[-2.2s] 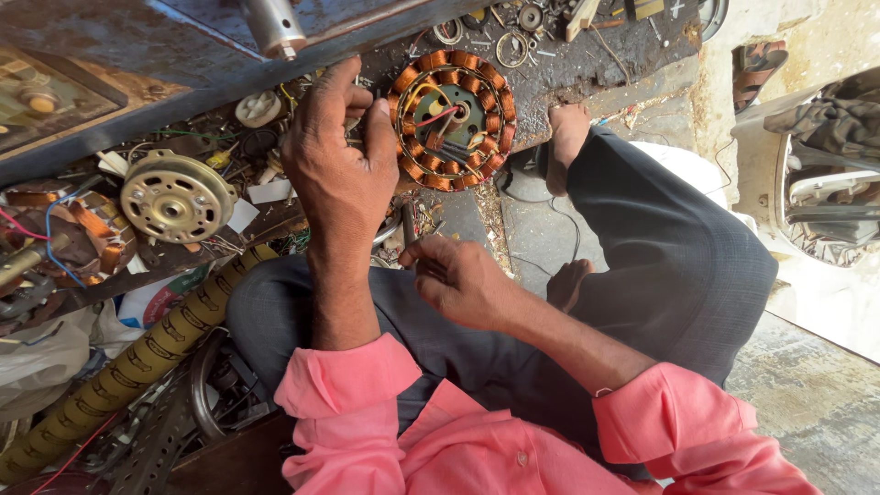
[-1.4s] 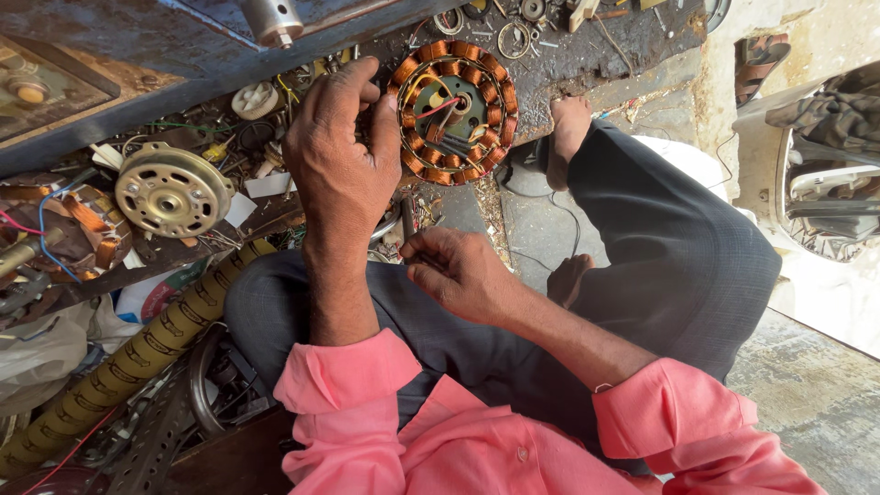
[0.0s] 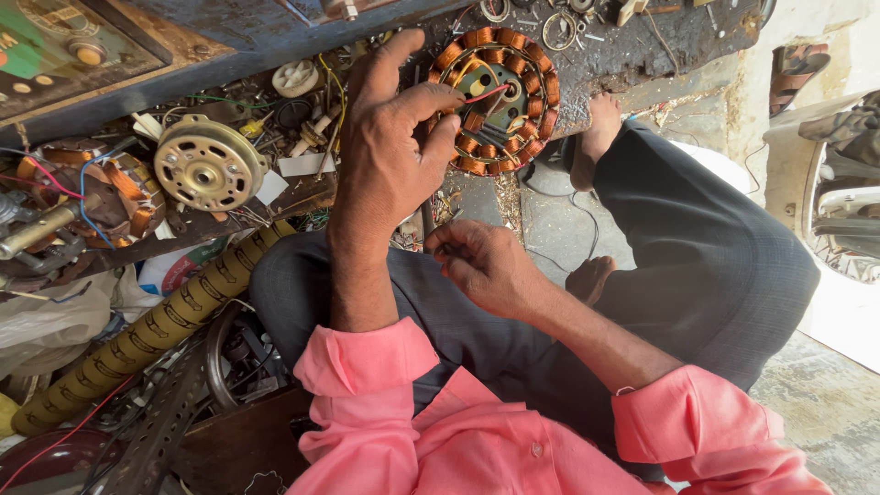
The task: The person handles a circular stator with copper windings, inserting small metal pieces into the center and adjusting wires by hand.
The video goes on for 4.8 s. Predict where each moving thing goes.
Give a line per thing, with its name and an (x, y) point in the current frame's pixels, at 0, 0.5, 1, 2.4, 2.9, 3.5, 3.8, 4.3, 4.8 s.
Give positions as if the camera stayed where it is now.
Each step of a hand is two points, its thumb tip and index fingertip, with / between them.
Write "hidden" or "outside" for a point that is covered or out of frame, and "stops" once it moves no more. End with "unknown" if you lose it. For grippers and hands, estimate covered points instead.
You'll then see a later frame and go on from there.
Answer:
circular stator with copper windings: (492, 100) (492, 100) (492, 100) (497, 107) (535, 197) (512, 222) (515, 253) (535, 270) (521, 270)
left hand: (452, 123)/(450, 98) (463, 125)/(464, 92) (483, 120)/(476, 90) (518, 107)/(498, 90) (553, 152)/(519, 159) (532, 165)/(493, 155) (481, 190)/(466, 123) (491, 152)/(488, 135) (523, 164)/(509, 177)
right hand: (455, 264)/(431, 247) (444, 259)/(432, 247) (444, 260)/(434, 247) (438, 251)/(432, 248) (632, 123)/(510, 123) (569, 148)/(502, 161) (574, 171)/(507, 159) (577, 172)/(514, 164) (587, 175)/(527, 166)

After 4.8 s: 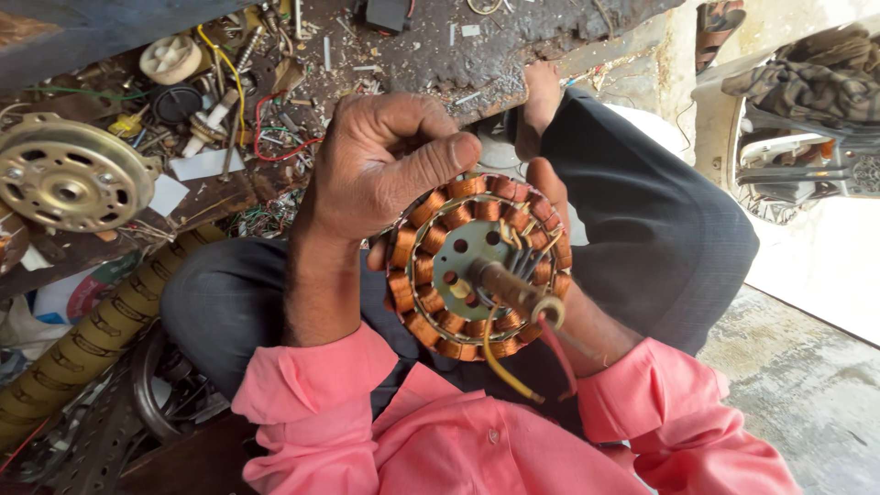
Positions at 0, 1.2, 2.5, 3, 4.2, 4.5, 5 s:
circular stator with copper windings: (477, 267) (468, 270) (454, 267) (471, 265) (509, 194) (502, 185) (478, 189)
left hand: (471, 149)/(457, 164) (465, 132)/(452, 165) (457, 136)/(440, 162) (474, 130)/(454, 159) (444, 240)/(452, 84) (470, 260)/(484, 93) (509, 196)/(485, 128)
right hand: (547, 152)/(479, 146) (541, 155)/(479, 155) (525, 160)/(469, 172) (530, 156)/(478, 171) (599, 135)/(500, 115) (600, 132)/(493, 104) (565, 119)/(474, 118)

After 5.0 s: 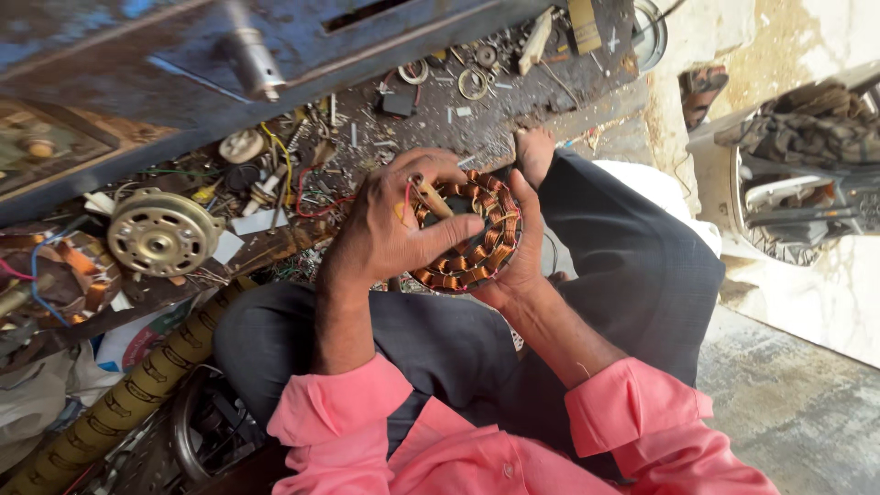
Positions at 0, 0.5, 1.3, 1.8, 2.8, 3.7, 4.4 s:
circular stator with copper windings: (459, 231) (456, 197) (411, 153) (416, 163) (394, 142) stops
left hand: (479, 231)/(456, 181) (459, 215)/(448, 192) (434, 149)/(413, 141) (435, 176)/(378, 110) (396, 292)/(394, 272) (383, 289)/(380, 268) (373, 272)/(377, 263)
right hand: (521, 170)/(450, 175) (509, 160)/(454, 144) (468, 186)/(461, 167) (499, 189)/(503, 155) (440, 253)/(440, 234) (372, 298)/(372, 262) (384, 294)/(373, 302)

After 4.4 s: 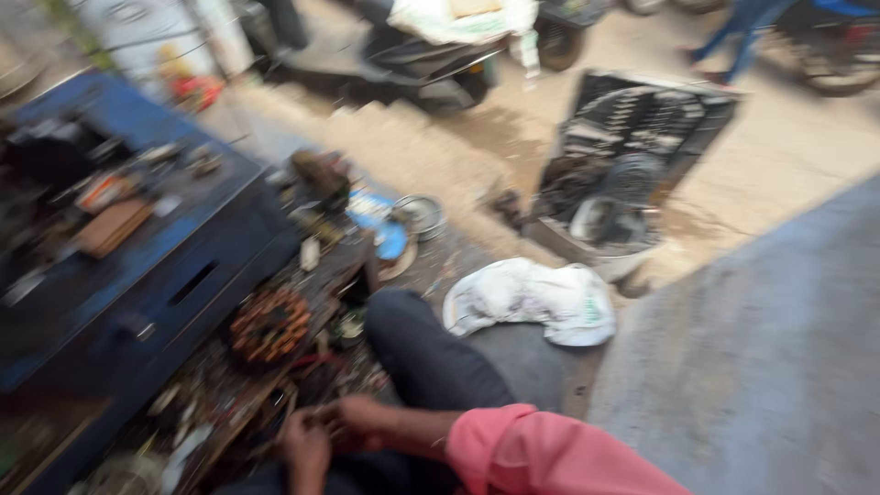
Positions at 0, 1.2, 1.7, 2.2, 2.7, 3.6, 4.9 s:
left hand: (313, 409)/(313, 401) (318, 366)/(317, 353) (319, 364)/(322, 359) stops
right hand: (311, 401)/(305, 410) (368, 290)/(366, 287) (361, 304)/(360, 303) (368, 304)/(367, 302) (346, 323)/(355, 326) (349, 319)/(351, 321) (348, 325)/(347, 327)

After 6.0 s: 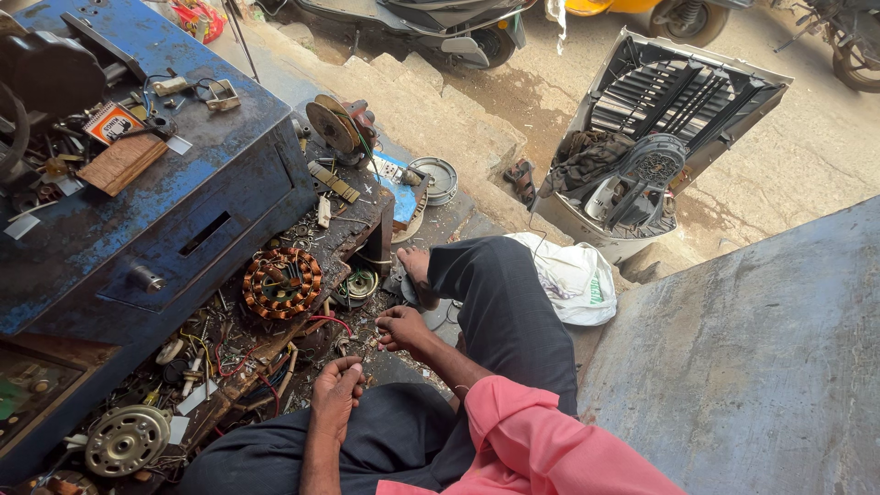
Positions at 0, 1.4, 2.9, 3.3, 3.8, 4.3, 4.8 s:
left hand: (359, 366)/(360, 361) (360, 368)/(360, 361) (358, 367)/(357, 360) (354, 365)/(353, 358) (355, 360)/(355, 352) (354, 351)/(356, 345) (350, 326)/(354, 321)
right hand: (378, 320)/(378, 321) (373, 319)/(374, 322) (371, 320)/(371, 320) (375, 322)/(375, 323) (379, 320)/(378, 321) (371, 312)/(363, 311) (407, 301)/(403, 303)

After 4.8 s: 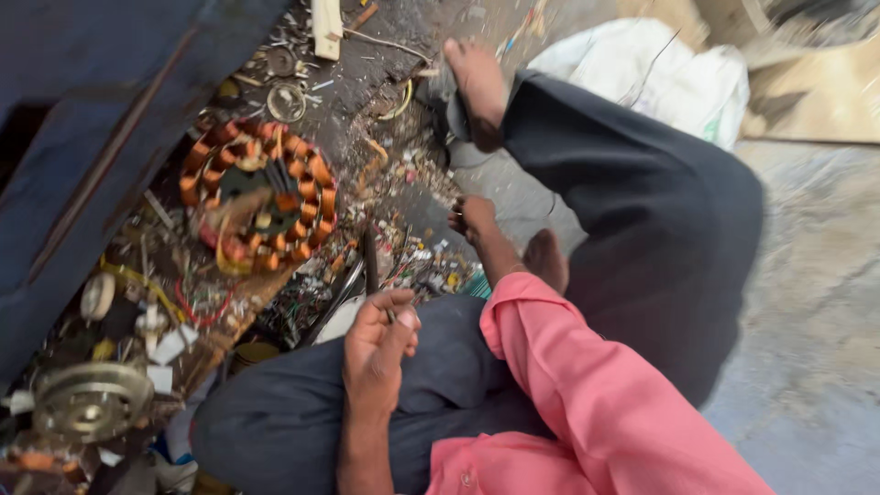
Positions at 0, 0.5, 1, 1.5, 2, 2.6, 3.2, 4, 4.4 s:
circular stator with copper windings: (259, 193) (259, 193) (259, 193) (259, 193) (259, 193) (259, 193) (259, 193) (295, 225) (296, 221)
small metal bolt: (390, 315) (425, 306) (425, 306) (429, 312) (370, 299) (228, 268) (272, 193) (246, 215) (249, 220)
left hand: (408, 316)/(408, 296) (442, 311)/(442, 298) (443, 307)/(442, 295) (450, 312)/(450, 298) (384, 299)/(377, 277) (248, 285)/(270, 288) (210, 296)/(198, 275) (247, 266)/(216, 267) (241, 266)/(214, 268)
right hand: (456, 190)/(451, 192) (413, 197)/(419, 189) (416, 203)/(419, 192) (443, 173)/(432, 176) (416, 217)/(404, 177) (283, 301)/(252, 266) (299, 175)/(285, 171) (256, 185)/(248, 190) (260, 191)/(253, 197)

